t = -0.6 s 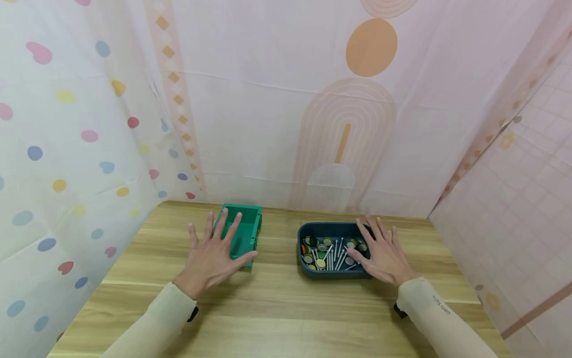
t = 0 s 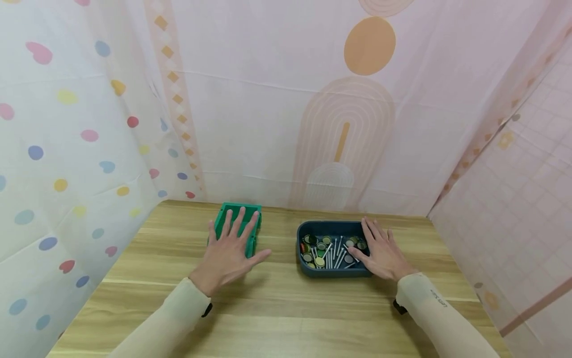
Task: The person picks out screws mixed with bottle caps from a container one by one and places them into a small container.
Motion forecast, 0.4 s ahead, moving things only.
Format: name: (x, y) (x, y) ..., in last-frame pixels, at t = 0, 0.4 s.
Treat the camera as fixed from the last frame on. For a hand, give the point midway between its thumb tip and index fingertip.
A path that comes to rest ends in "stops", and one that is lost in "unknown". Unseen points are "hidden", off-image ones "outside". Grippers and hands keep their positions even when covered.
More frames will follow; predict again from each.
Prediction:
left hand: (252, 229) (269, 231)

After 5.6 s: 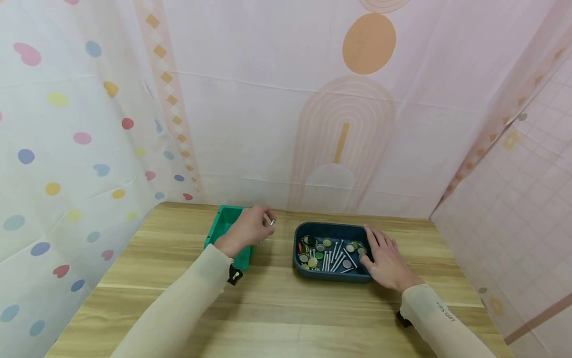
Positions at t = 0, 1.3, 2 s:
silver screw: (272, 222) (245, 230) hidden
left hand: (261, 224) (236, 228) (234, 225)

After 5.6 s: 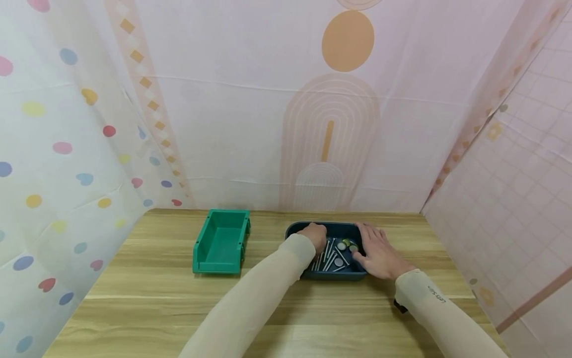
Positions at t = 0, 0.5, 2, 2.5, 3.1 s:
silver screw: hidden hidden hidden (301, 235) (268, 230)
left hand: (307, 246) (309, 247) (303, 249) (289, 239) (258, 233)

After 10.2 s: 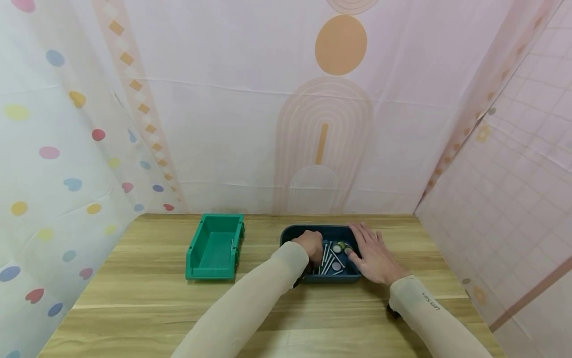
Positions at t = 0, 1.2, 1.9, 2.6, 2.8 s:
left hand: (303, 261) (304, 259) (300, 256) (272, 242) (265, 237)

